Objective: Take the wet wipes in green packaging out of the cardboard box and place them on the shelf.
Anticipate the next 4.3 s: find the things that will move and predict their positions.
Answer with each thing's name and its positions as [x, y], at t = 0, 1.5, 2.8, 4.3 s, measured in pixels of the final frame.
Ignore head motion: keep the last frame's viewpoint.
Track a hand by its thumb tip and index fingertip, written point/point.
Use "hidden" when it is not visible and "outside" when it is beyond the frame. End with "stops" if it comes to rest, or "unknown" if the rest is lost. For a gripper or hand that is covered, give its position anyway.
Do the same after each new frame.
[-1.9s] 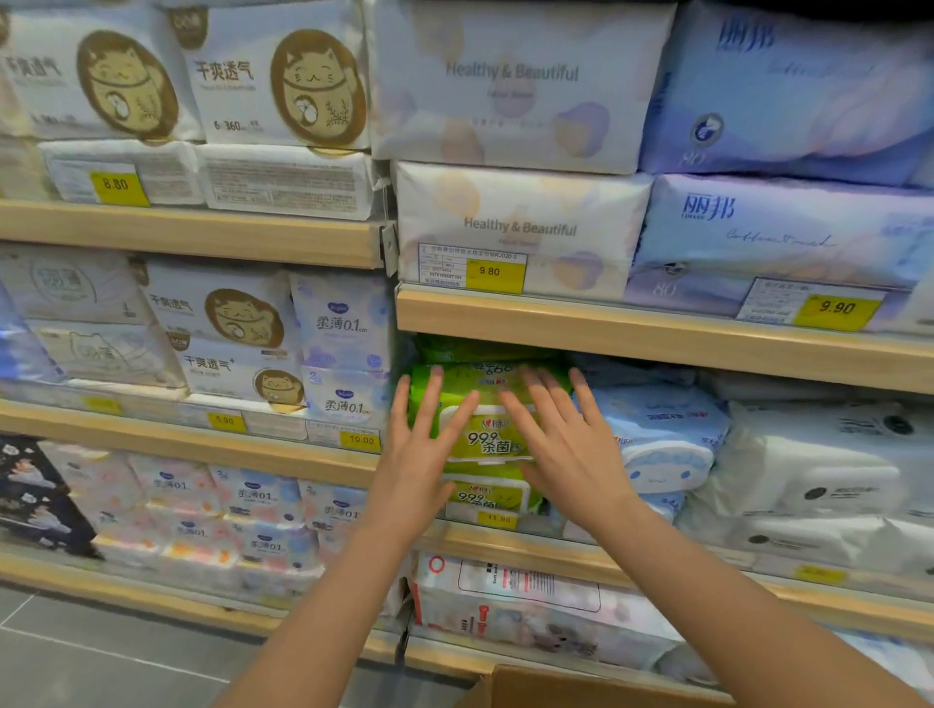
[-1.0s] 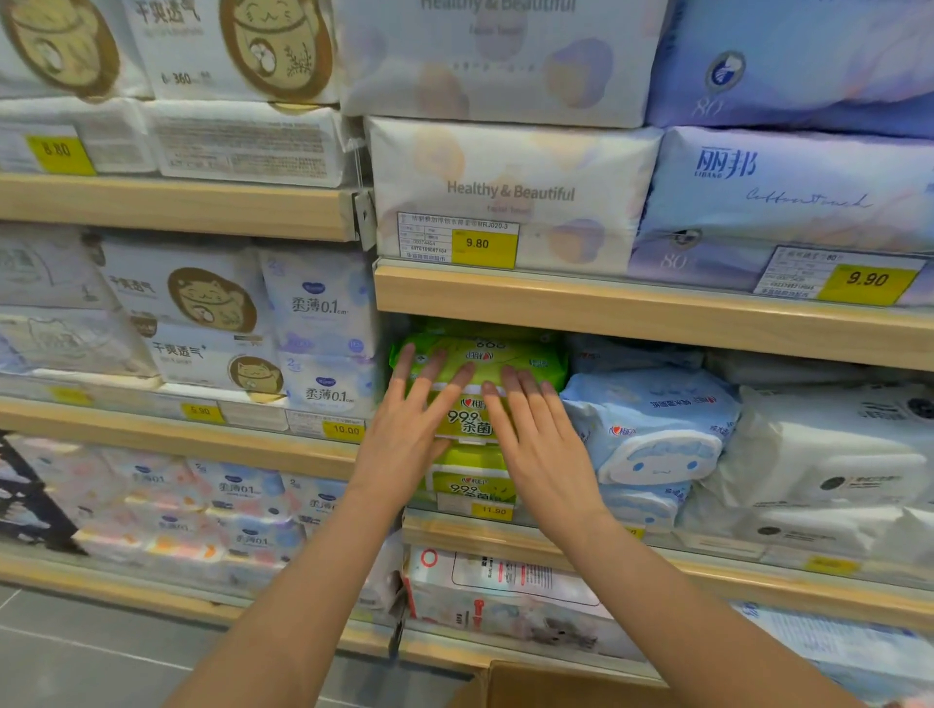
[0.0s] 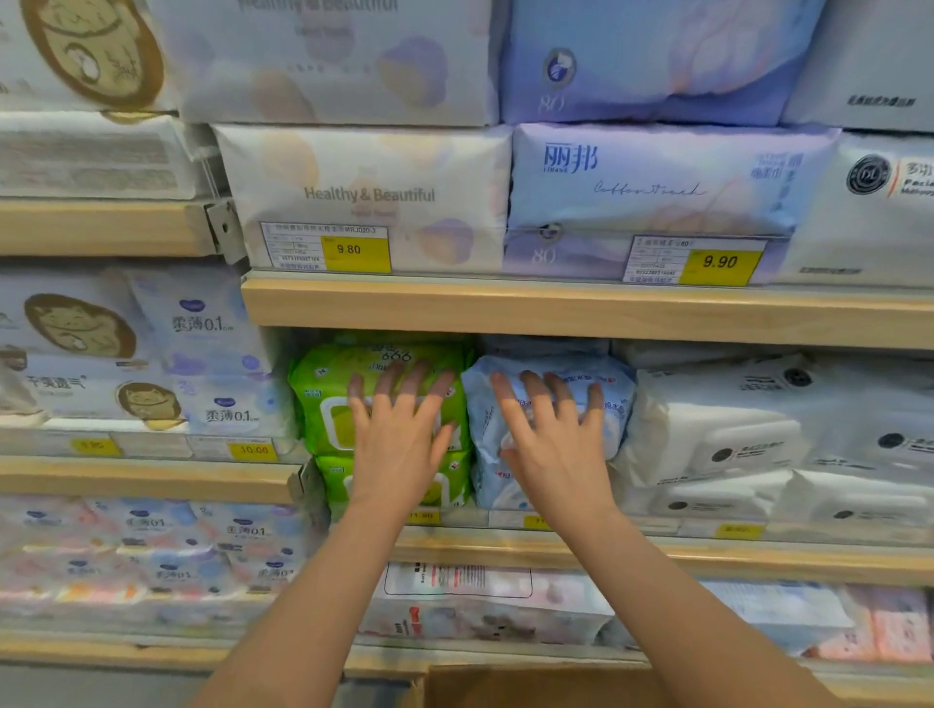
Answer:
left hand: [447, 428]/[439, 379] [601, 417]/[590, 382] [782, 455]/[778, 379] [863, 461]/[764, 406]
right hand: [515, 451]/[508, 377] [648, 459]/[658, 383] [839, 470]/[854, 373] [920, 490]/[911, 387]

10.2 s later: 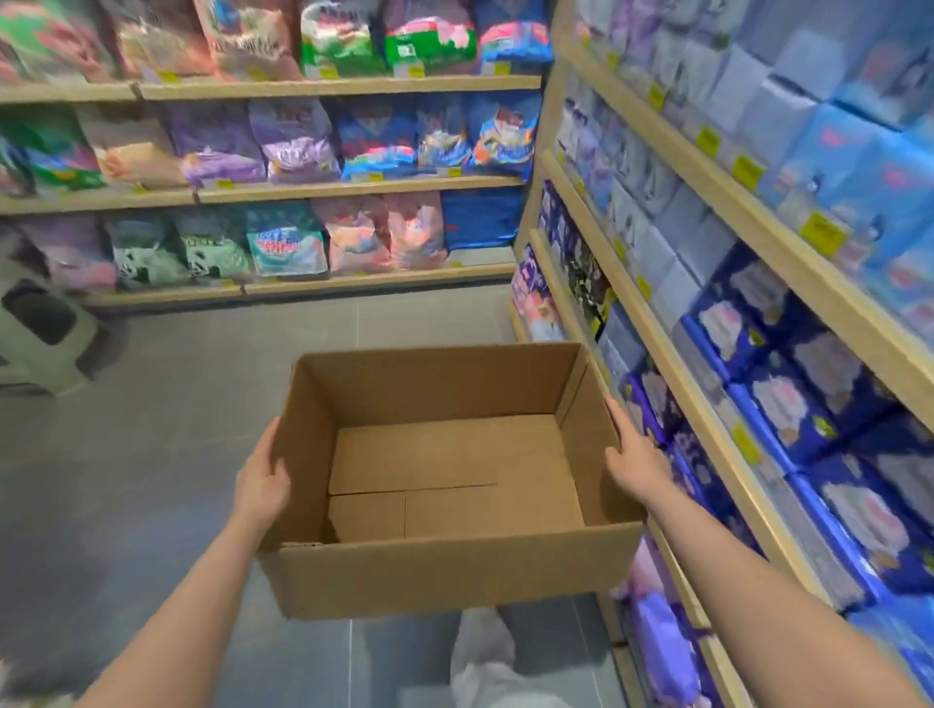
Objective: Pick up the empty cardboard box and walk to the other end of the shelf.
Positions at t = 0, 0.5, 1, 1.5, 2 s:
open brown cardboard box: [448, 479] [429, 264] [426, 231] [436, 298] [436, 300]
left hand: [274, 460]/[277, 419] [313, 258]/[310, 237] [349, 231]/[348, 216] [377, 303]/[375, 290] [396, 282]/[384, 274]
right hand: [611, 447]/[606, 392] [535, 251]/[534, 216] [501, 229]/[504, 202] [491, 294]/[493, 277] [470, 283]/[479, 272]

